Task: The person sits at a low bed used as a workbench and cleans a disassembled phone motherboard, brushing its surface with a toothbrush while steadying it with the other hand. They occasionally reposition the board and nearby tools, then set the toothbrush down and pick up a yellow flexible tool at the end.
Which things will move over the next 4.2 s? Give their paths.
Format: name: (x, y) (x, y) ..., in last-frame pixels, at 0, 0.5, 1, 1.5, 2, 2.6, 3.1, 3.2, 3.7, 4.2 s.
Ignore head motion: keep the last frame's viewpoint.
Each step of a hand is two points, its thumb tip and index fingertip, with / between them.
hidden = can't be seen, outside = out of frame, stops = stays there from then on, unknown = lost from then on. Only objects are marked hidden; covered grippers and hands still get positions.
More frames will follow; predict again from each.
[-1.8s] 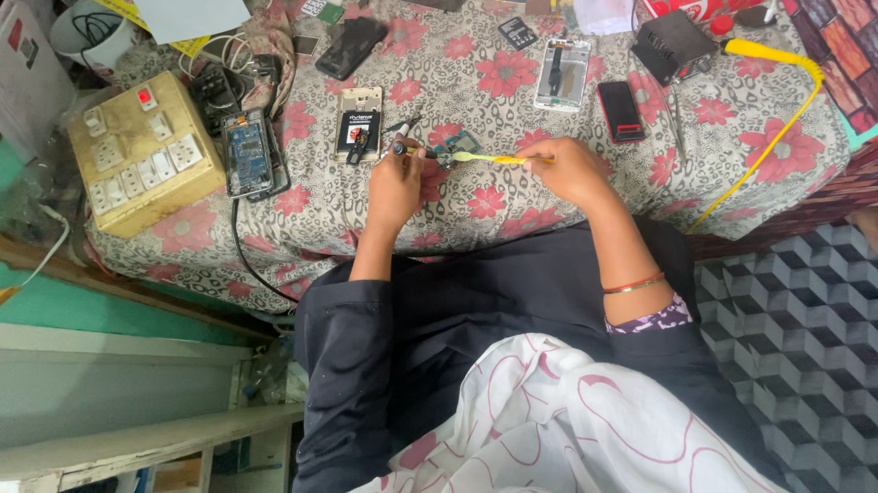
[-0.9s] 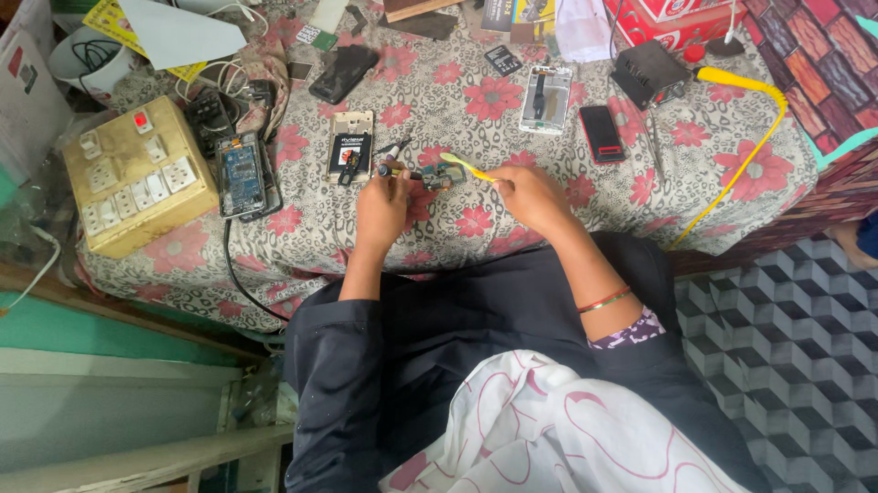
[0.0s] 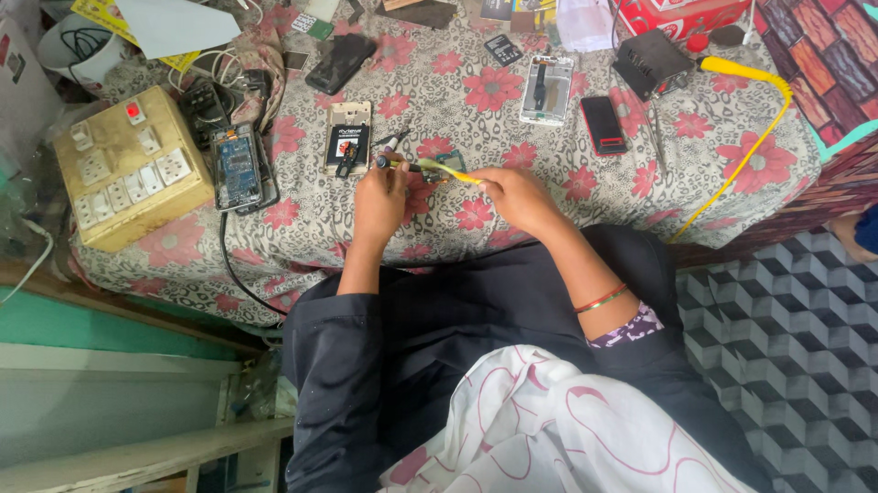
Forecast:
yellow toothbrush: (465, 178) (475, 179) (490, 176) (488, 182) (480, 166) (462, 175) (487, 175) stops
right hand: (485, 186)/(472, 175) (498, 186)/(484, 175) (513, 185)/(501, 177) (513, 187)/(501, 177) (498, 176)/(489, 167) (484, 186)/(473, 176) (511, 182)/(500, 172) stops

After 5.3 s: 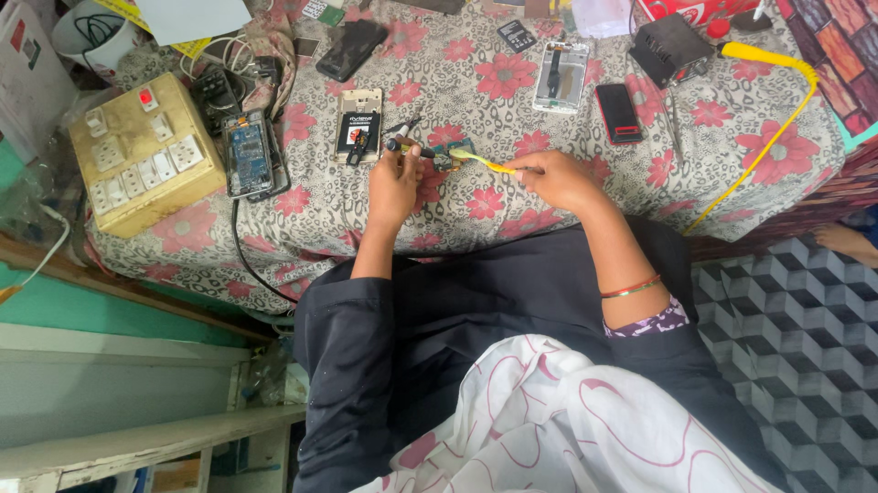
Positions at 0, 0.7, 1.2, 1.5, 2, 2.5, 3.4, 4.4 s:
yellow toothbrush: (497, 167) (497, 169) (504, 163) (490, 160) (647, 63) outside (447, 173) (482, 179)
black and yellow screwdriver: (413, 149) (416, 149) (417, 149) (416, 150) (402, 153) (394, 164) (379, 175) (399, 167)
left hand: (417, 148)/(416, 150) (422, 152)/(420, 152) (422, 151)/(419, 151) (420, 151)/(417, 151) (403, 148)/(403, 153) (398, 159)/(398, 160) (384, 173)/(385, 172) (400, 165)/(400, 171)
right hand: (521, 178)/(506, 166) (519, 179)/(506, 168) (527, 173)/(515, 161) (514, 171)/(504, 160) (644, 98)/(661, 71) outside (464, 183)/(452, 165) (498, 187)/(488, 175)

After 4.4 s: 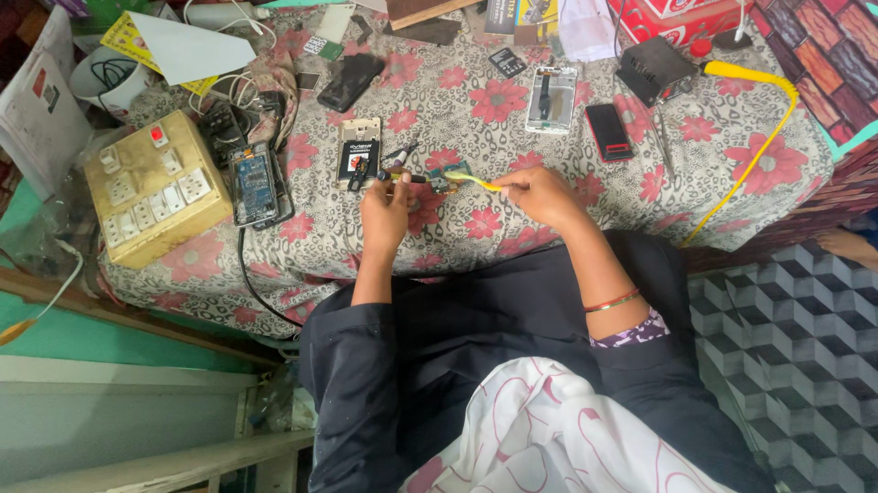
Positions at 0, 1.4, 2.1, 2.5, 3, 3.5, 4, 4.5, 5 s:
yellow toothbrush: (490, 186) (490, 188) (488, 181) (520, 165) (485, 167) (518, 139) (466, 130) (472, 142) (460, 160)
black and yellow screwdriver: (406, 178) (409, 176) (409, 176) (409, 176) (409, 177) (404, 176) (414, 168) (405, 169) (397, 162)
left hand: (407, 176)/(407, 182) (413, 175)/(413, 177) (414, 176)/(413, 177) (414, 176)/(413, 178) (414, 176)/(413, 179) (406, 168)/(413, 180) (404, 151)/(424, 153) (390, 154)/(406, 155) (397, 154)/(410, 155)
right hand: (506, 193)/(496, 182) (509, 191)/(498, 182) (509, 182)/(496, 175) (538, 167)/(524, 161) (510, 178)/(494, 164) (504, 161)/(511, 158) (460, 159)/(470, 155) (486, 172)/(489, 161) (484, 184)/(482, 173)

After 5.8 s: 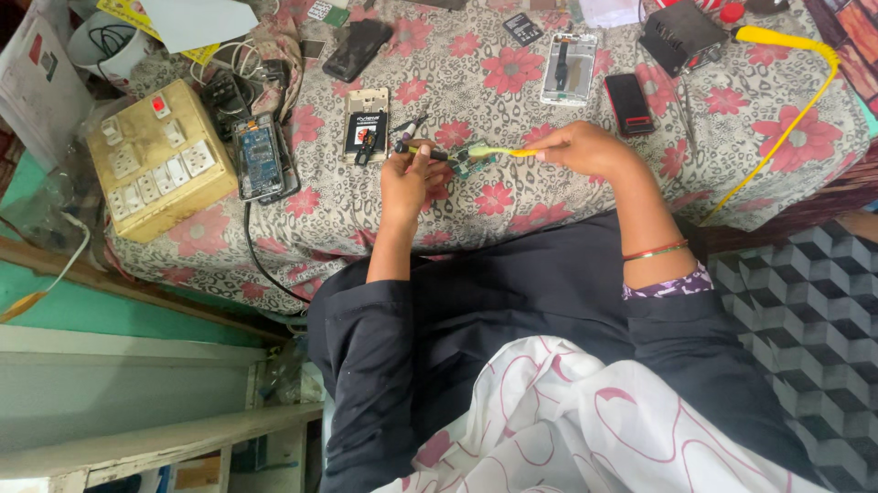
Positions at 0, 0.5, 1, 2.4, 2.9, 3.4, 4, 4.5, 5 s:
yellow toothbrush: (519, 152) (505, 152) (517, 157) (522, 153) (519, 155) (576, 98) (705, 100) (703, 90) (703, 90)
yellow corded soldering iron: (763, 36) (763, 36) (763, 36) (763, 36) (763, 36) (763, 36) (763, 36) (763, 36) (791, 49)
right hand: (540, 160)/(529, 151) (523, 159)/(513, 149) (539, 163)/(528, 153) (542, 162)/(534, 154) (541, 163)/(531, 155) (596, 120)/(581, 101) (704, 110)/(709, 92) (789, 29)/(806, 34) (845, 46)/(838, 48)

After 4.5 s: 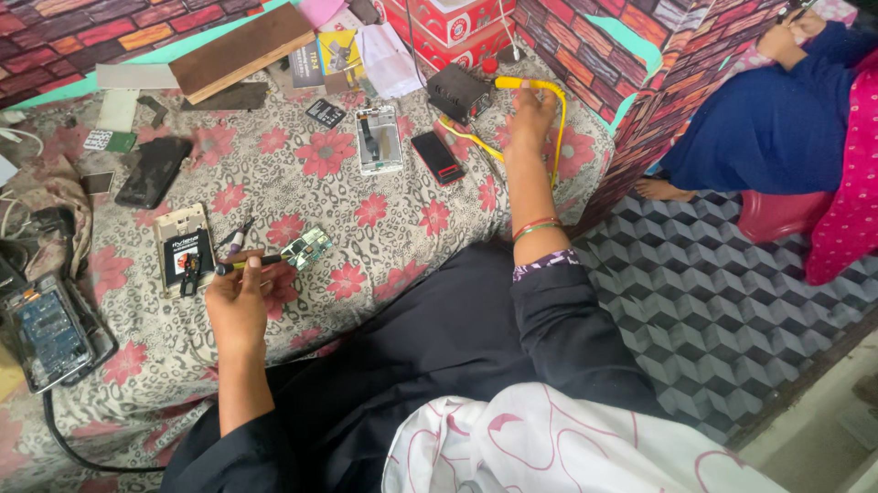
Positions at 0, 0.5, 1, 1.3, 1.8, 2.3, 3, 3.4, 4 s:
black and yellow screwdriver: (252, 264) (251, 262) (246, 261) (242, 262) (240, 260) (237, 260) (245, 254) (249, 251) (255, 236)
yellow corded soldering iron: (513, 82) (534, 86) (437, 87) (357, 148) (342, 160) stops
left hand: (254, 258)/(265, 253) (253, 257)/(263, 253) (247, 256)/(256, 251) (243, 255)/(248, 250) (239, 258)/(247, 254) (237, 255)/(247, 250) (246, 249)/(256, 244) (249, 248)/(261, 244) (258, 232)/(274, 239)
right hand: (527, 71)/(542, 71) (567, 76)/(565, 77) (460, 91)/(478, 74) (366, 135)/(371, 113) (348, 149)/(352, 126) (346, 151)/(349, 128) (345, 154)/(346, 129) (349, 150)/(349, 127) (344, 147)/(345, 125)

